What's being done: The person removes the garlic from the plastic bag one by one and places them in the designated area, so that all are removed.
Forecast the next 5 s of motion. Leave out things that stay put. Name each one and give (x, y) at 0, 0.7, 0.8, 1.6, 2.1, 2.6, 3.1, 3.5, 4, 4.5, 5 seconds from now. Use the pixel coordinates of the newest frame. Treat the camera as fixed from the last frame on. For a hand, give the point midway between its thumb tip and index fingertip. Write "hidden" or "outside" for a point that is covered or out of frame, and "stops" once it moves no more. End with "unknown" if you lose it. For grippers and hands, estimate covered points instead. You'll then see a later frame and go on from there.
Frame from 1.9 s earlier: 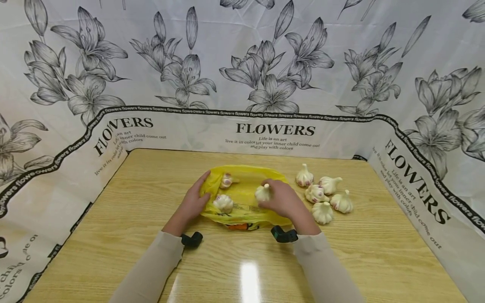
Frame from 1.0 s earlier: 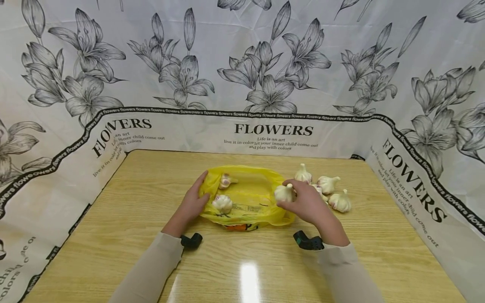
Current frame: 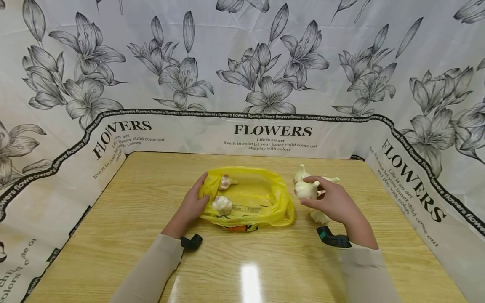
white garlic bulb: (305, 190) (326, 190) (330, 191) (348, 202) (347, 206) (345, 211) (341, 212) stops
right hand: (309, 190) (329, 189) (333, 190) (349, 202) (350, 207) (347, 212) (343, 213) (344, 213) (348, 203) (337, 196) (321, 187)

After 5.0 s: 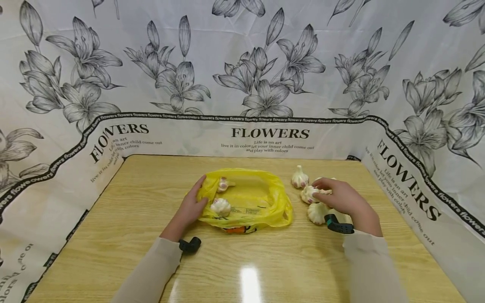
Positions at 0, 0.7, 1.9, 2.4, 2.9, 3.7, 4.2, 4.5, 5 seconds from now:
right hand: (318, 190) (286, 187) (249, 195) (238, 198) (229, 200) (222, 203) (222, 205) (223, 208) (226, 200)

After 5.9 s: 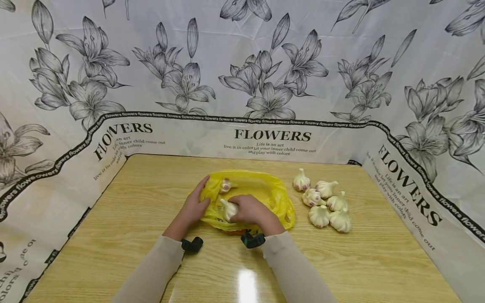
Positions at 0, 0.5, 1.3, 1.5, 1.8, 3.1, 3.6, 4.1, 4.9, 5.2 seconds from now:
white garlic bulb: (230, 210) (232, 210) (237, 204) (241, 203) (246, 201) (271, 204) (281, 207) (287, 206) (316, 195) (328, 191)
right hand: (235, 211) (237, 209) (242, 202) (246, 201) (252, 199) (276, 203) (286, 207) (292, 206) (321, 194) (334, 190)

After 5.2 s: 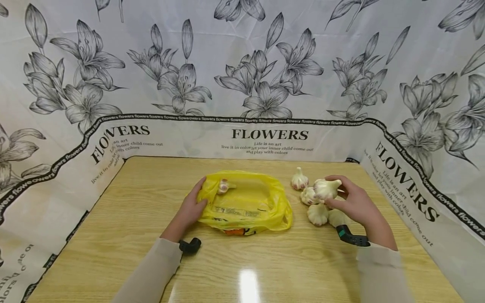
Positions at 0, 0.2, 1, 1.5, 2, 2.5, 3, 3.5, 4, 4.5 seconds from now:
white garlic bulb: (325, 189) (334, 189) (355, 192) (360, 200) (358, 208) (359, 214) stops
right hand: (331, 188) (339, 187) (360, 189) (364, 197) (362, 206) (363, 212) (361, 212) (361, 208) stops

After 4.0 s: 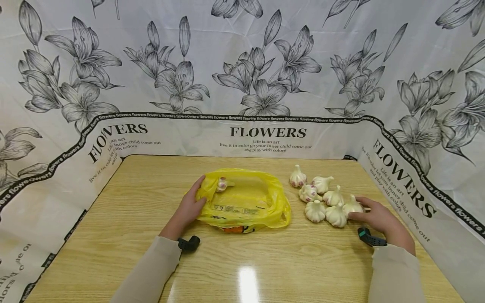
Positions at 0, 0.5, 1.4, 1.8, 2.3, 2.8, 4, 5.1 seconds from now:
purple-streaked garlic bulb: (222, 184) (222, 184) (222, 184) (222, 184) (222, 184) (222, 184) (222, 184) (229, 194)
right hand: (357, 205) (357, 202) (346, 192) (340, 185) (312, 183) (289, 186) (247, 189) (234, 193)

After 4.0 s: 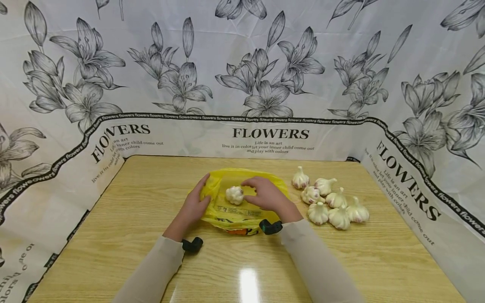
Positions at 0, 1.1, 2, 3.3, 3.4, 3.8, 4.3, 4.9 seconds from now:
purple-streaked garlic bulb: (235, 195) (234, 196) (237, 199) (246, 203) (247, 202) (251, 199) (255, 196) (275, 188)
right hand: (250, 190) (236, 194) (243, 202) (249, 206) (249, 205) (249, 202) (251, 197) (266, 190)

